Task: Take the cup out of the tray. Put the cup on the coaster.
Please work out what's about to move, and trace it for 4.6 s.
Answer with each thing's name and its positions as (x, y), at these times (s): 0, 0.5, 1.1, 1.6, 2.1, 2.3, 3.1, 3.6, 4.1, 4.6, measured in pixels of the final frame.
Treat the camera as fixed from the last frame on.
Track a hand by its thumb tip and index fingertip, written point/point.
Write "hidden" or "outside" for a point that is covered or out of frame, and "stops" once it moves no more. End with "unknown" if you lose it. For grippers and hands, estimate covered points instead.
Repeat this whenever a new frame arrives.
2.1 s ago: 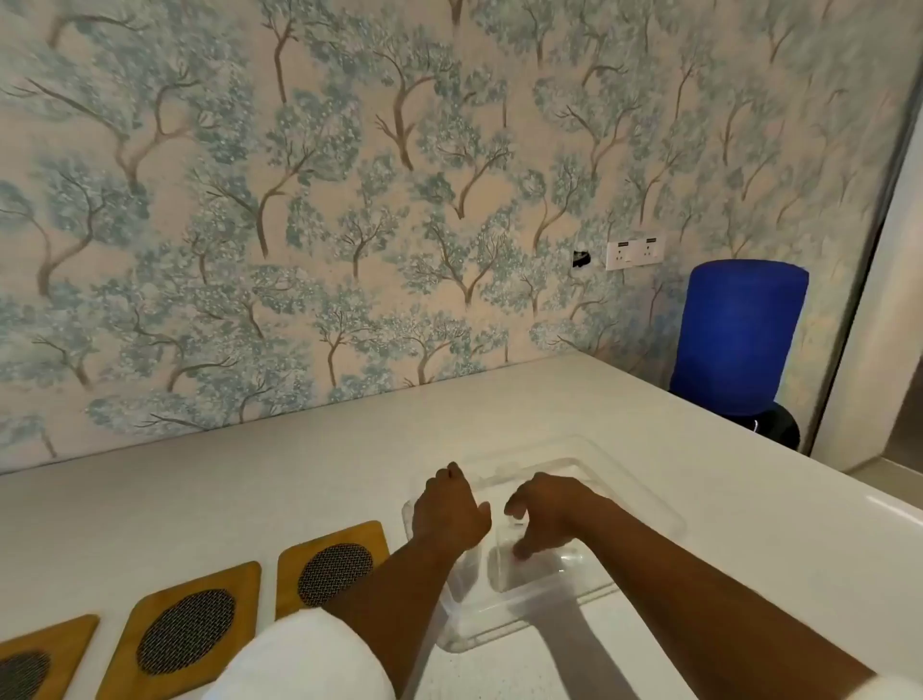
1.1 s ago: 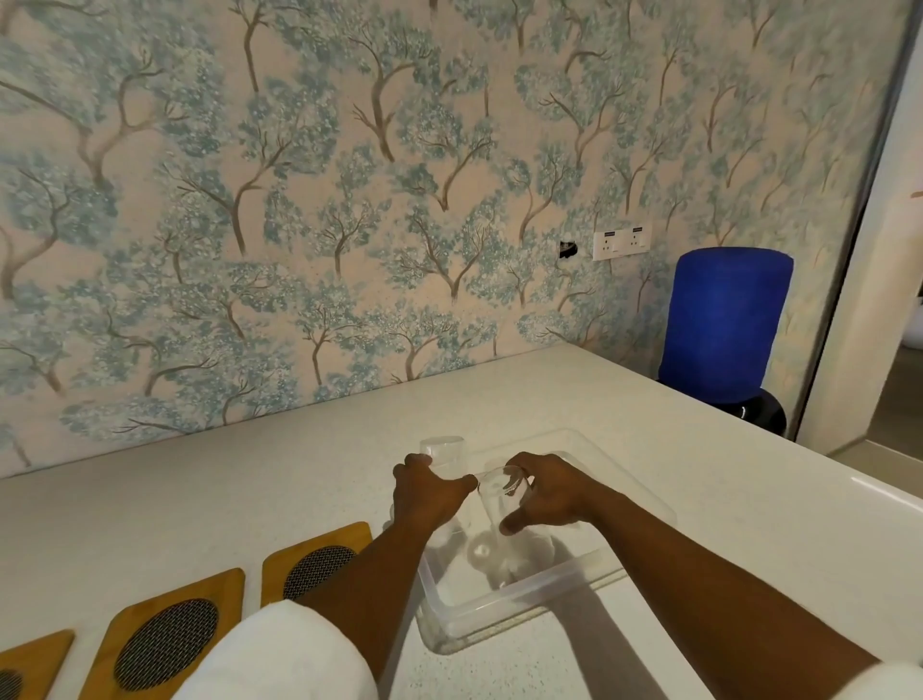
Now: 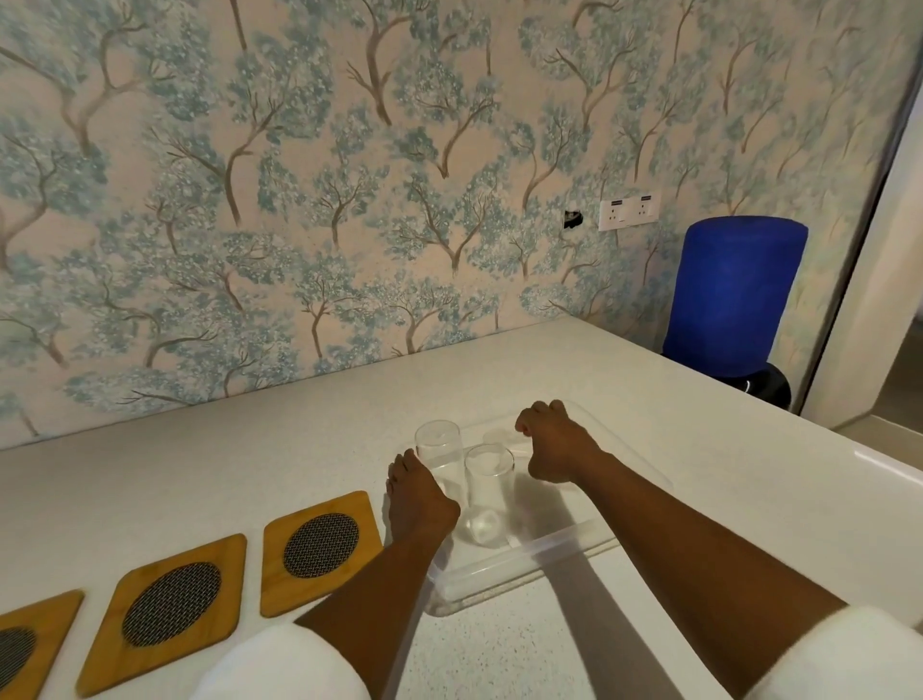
clear glass cup: (490, 491) (490, 491) (490, 491) (490, 491) (491, 491) (486, 489) (344, 457) (207, 487) (77, 540) outside
left hand: (445, 508)/(410, 456) (434, 515)/(412, 473) (434, 511)/(400, 459) (438, 505)/(401, 461) (423, 508)/(403, 470) (411, 504)/(390, 479) (222, 632)/(212, 594) outside/(80, 693) outside/(70, 699) outside/(70, 697)
right hand: (542, 460)/(522, 427) (542, 472)/(534, 440) (497, 461)/(521, 413) (527, 508)/(543, 453) (475, 518)/(494, 465) (469, 511)/(489, 462) (312, 475)/(352, 416) (156, 509)/(214, 438) (10, 570)/(86, 486) outside

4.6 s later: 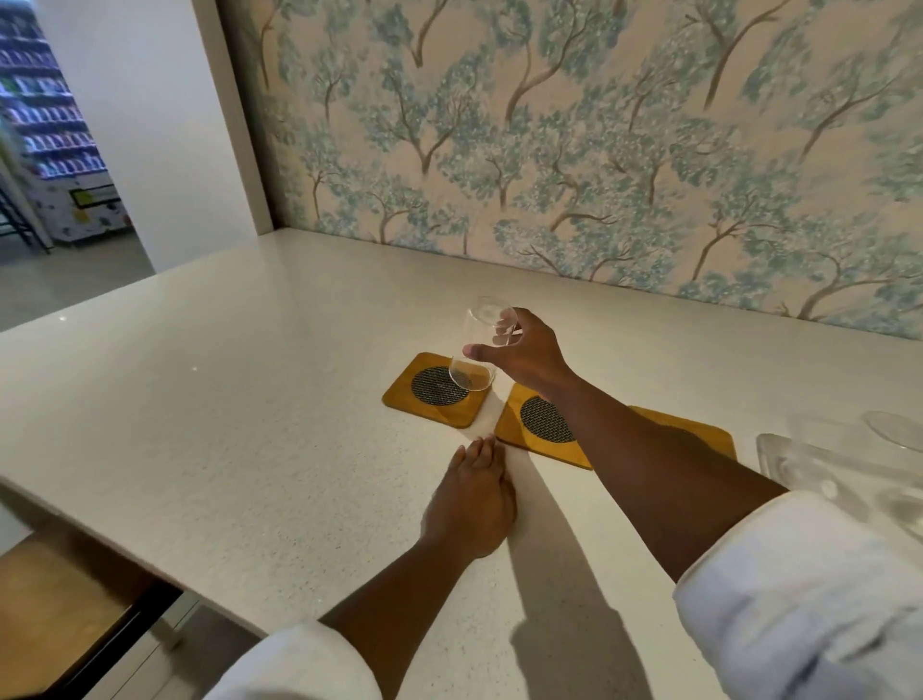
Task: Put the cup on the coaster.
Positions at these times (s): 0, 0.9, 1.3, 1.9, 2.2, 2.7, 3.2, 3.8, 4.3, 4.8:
clear glass cup: (482, 343) (439, 356) stops
clear glass cup: (865, 455) (865, 455) (865, 455) (865, 455) (865, 455) (865, 455) (869, 453) (873, 451) (792, 364) (660, 363)
left hand: (510, 469)/(499, 435) (504, 469)/(497, 434) (506, 468)/(497, 434) (506, 468)/(499, 437) (515, 467)/(502, 434) (631, 497)/(620, 458) (639, 518)/(626, 476) stops
right hand: (465, 348)/(496, 319) (422, 363)/(449, 337) (437, 357)/(472, 325) (550, 341)/(586, 319) (614, 341)/(653, 324) (746, 347)/(794, 340) (843, 408)/outside (852, 426)/outside (766, 342)/(832, 338) (646, 339)/(707, 320)

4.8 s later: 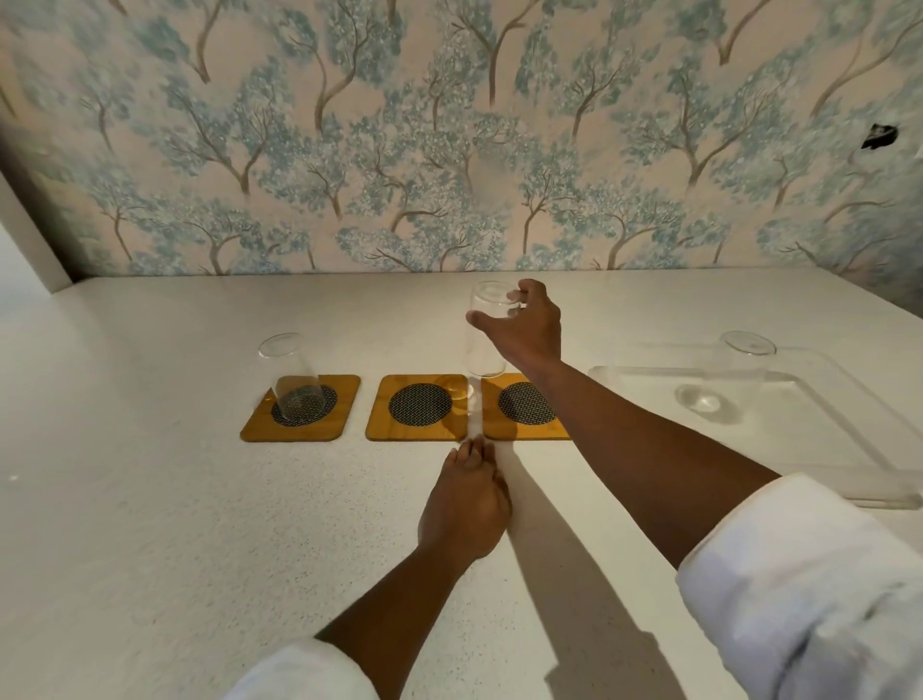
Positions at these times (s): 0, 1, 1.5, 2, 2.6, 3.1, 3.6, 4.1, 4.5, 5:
clear glass cup: (490, 329) (418, 376) stops
clear glass cup: (733, 375) (733, 375) (733, 375) (733, 375) (733, 375) (733, 375) (727, 373) (698, 328) (614, 312) (540, 346)
left hand: (501, 464)/(489, 435) (497, 466)/(488, 437) (495, 465)/(486, 438) (501, 465)/(491, 440) (579, 469)/(568, 443) stops
right hand: (469, 311)/(517, 284) (398, 371)/(437, 328) (404, 369)/(447, 321) (517, 321)/(560, 293) (644, 322)/(694, 304) (711, 344)/(780, 336) (709, 351)/(780, 352) (678, 308)/(724, 306) (594, 289)/(637, 285) (522, 329)/(562, 317)

